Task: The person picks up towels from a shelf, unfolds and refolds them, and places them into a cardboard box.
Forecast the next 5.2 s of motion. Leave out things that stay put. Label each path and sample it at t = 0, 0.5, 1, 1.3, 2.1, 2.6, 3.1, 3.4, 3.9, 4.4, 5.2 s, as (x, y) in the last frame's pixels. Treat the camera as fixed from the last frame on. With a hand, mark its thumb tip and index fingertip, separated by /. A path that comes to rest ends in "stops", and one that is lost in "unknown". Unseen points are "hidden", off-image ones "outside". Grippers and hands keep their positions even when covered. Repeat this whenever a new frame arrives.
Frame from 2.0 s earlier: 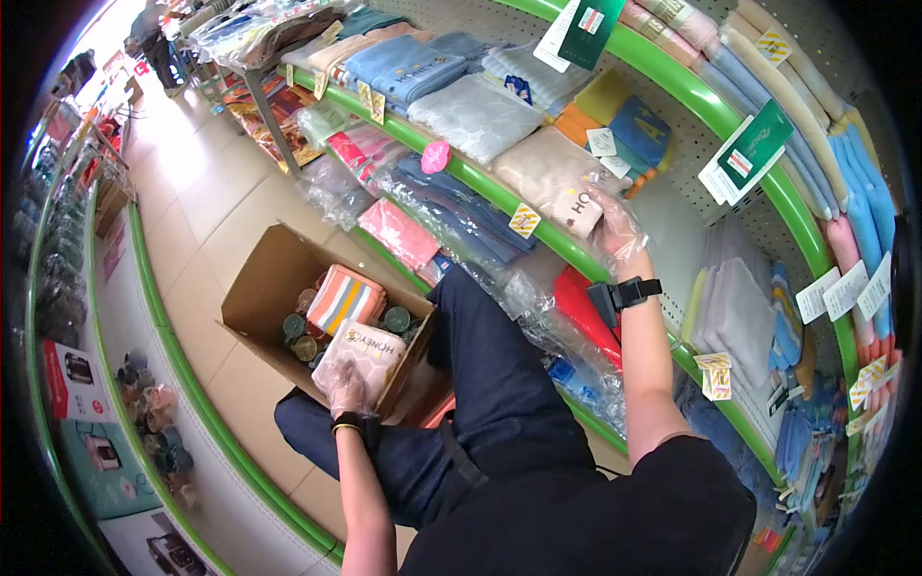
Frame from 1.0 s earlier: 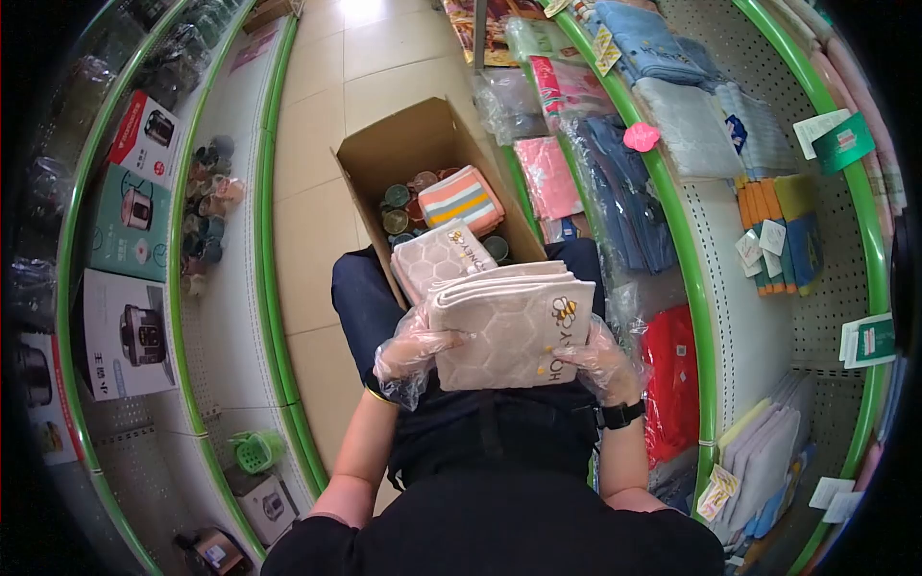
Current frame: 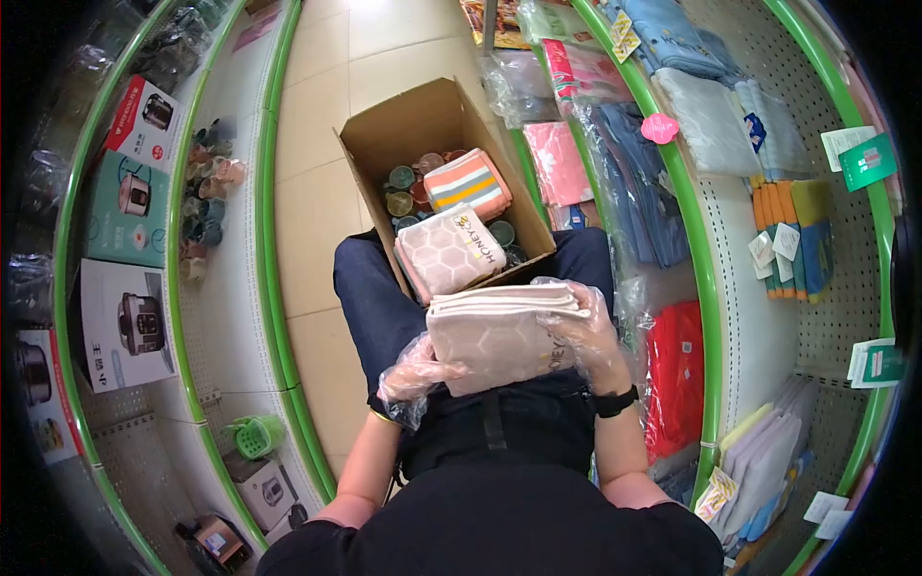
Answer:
beige honeycomb towel with bee embroidery: (504, 336) (454, 247) (451, 252) (450, 247) (446, 249) (446, 249) (446, 249) (446, 249) (446, 249) (446, 249) hidden
light gray patterned towel with pink tag: (707, 122) (707, 122) (707, 122) (707, 122) (707, 122) (707, 122) (711, 119) (715, 115) (735, 139) (529, 304) (444, 256)
left hand: (462, 369)/(470, 318) (437, 247)/(440, 224) (425, 267)/(423, 263) (421, 257)/(395, 230) (419, 237)/(414, 237) (421, 247)/(419, 236) (419, 250)/(418, 237) (420, 251)/(419, 237) (420, 253)/(419, 239) (464, 306)/(495, 278) (426, 262)/(409, 251)
right hand: (542, 323)/(541, 288) (581, 279)/(587, 259) (578, 290)/(580, 273) (569, 290)/(571, 271) (565, 285)/(569, 263) (774, 192)/(764, 179) (768, 167)/(750, 160) (733, 142)/(714, 142) (762, 150)/(749, 129) (570, 307)/(562, 278) (485, 256)/(497, 234)

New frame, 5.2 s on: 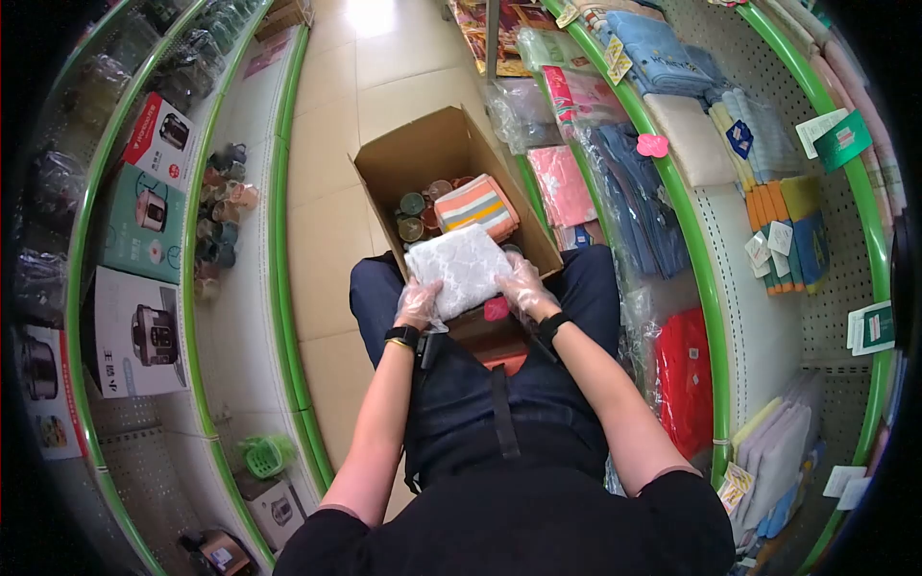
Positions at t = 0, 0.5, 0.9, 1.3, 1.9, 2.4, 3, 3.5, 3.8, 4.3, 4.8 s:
plain cream towel: (691, 140) (691, 140) (691, 140) (691, 140) (716, 137) (650, 215) (522, 312) (514, 306) (508, 310) (507, 317) (509, 322)
left hand: (440, 281)/(423, 272) (433, 284)/(424, 272) (439, 283)/(426, 270) (434, 282)/(425, 270) (436, 285)/(412, 267) (446, 267)/(460, 229) (488, 327)/(485, 287) (482, 328)/(477, 300) (475, 315)/(474, 292) (472, 319)/(473, 293) (475, 326)/(476, 300)
right hand: (496, 274)/(507, 253) (583, 203)/(584, 190) (741, 175)/(727, 162) (732, 171)/(718, 163) (705, 148)/(701, 150) (667, 252)/(660, 210) (556, 334)/(554, 278) (546, 322)/(545, 280) (559, 311)/(566, 258) (559, 321)/(564, 284) (561, 337)/(572, 324)

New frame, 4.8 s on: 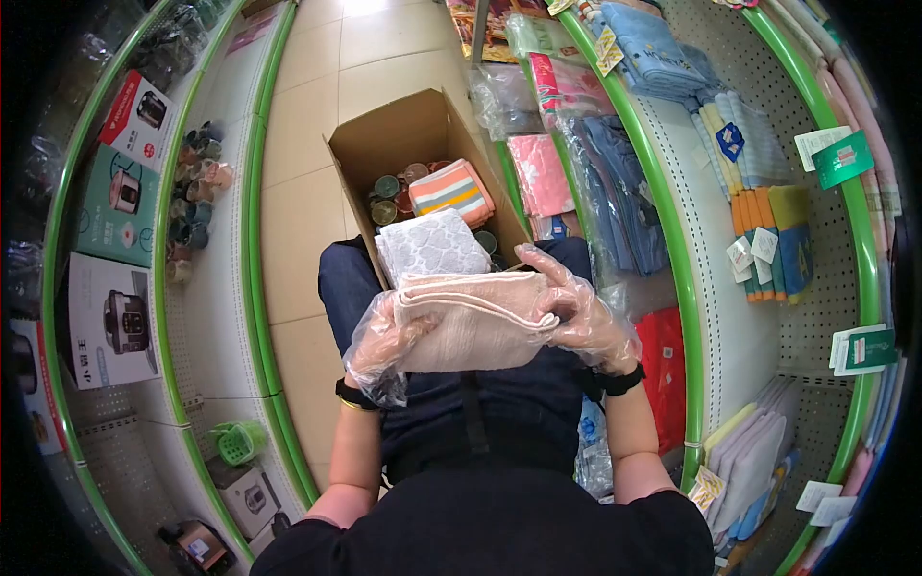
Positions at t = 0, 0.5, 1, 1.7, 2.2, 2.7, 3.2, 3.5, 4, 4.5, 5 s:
plain cream towel: (475, 320) (487, 318) (500, 331) (443, 245) (435, 252) (448, 246) (448, 246) (426, 249) (426, 254) (437, 263) (453, 283)
left hand: (441, 321)/(443, 294) (444, 311)/(446, 288) (467, 349)/(476, 320) (408, 244)/(409, 221) (408, 270)/(397, 259) (455, 237)/(445, 215) (404, 241)/(422, 239) (411, 244)/(421, 241) (393, 274)/(372, 263) (409, 284)/(394, 268) (406, 298)/(407, 270)
right hand: (530, 336)/(543, 322) (540, 276)/(550, 265) (547, 275)/(543, 273) (565, 273)/(563, 262) (545, 286)/(544, 273) (529, 279)/(532, 260) (510, 279)/(511, 272) (458, 248)/(462, 244) (457, 247)/(454, 244) (474, 274)/(464, 265) (481, 285)/(462, 276)

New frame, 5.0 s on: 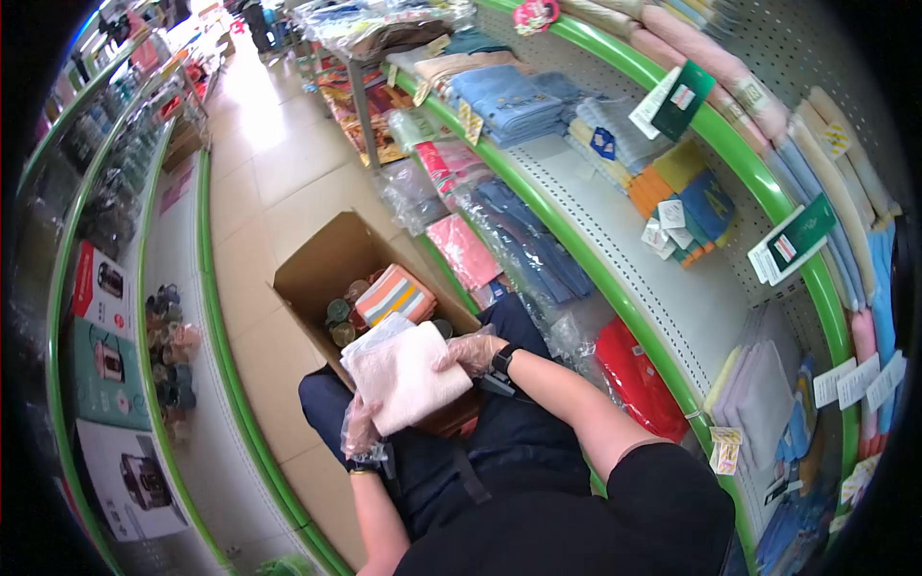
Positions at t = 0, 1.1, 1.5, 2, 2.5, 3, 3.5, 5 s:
light gray patterned towel with pink tag: (373, 336) (373, 336) (373, 336) (373, 336) (373, 336) (373, 336) (376, 364) (445, 343)
plain cream towel: (411, 376) (552, 169) stops
left hand: (379, 402)/(373, 378) (374, 389)/(378, 376) (376, 388)/(379, 375) (375, 390)/(378, 376) (373, 389)/(379, 377) (368, 384)/(364, 377) (363, 392)/(363, 383) (378, 393)/(388, 390)
right hand: (434, 368)/(419, 367) (579, 188)/(574, 185) (583, 184)/(581, 180) (583, 185)/(596, 183) (560, 204)/(557, 177) (439, 302)/(440, 267) (414, 355)/(427, 337) (455, 345)/(442, 323)

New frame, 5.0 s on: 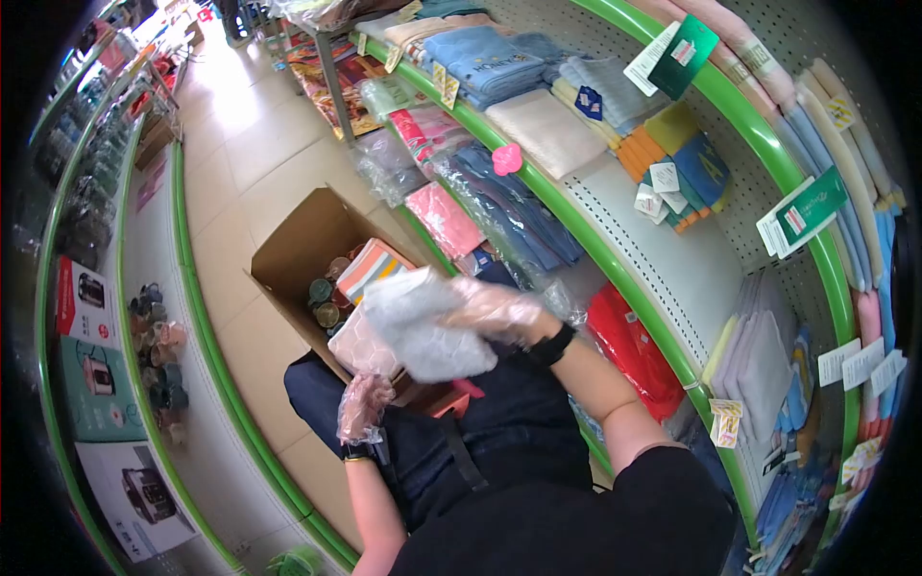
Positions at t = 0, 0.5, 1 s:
light gray patterned towel with pink tag: (428, 327) (542, 135) (545, 109)
right hand: (440, 324)/(426, 300) (570, 133)/(567, 132) (572, 105)/(568, 101)

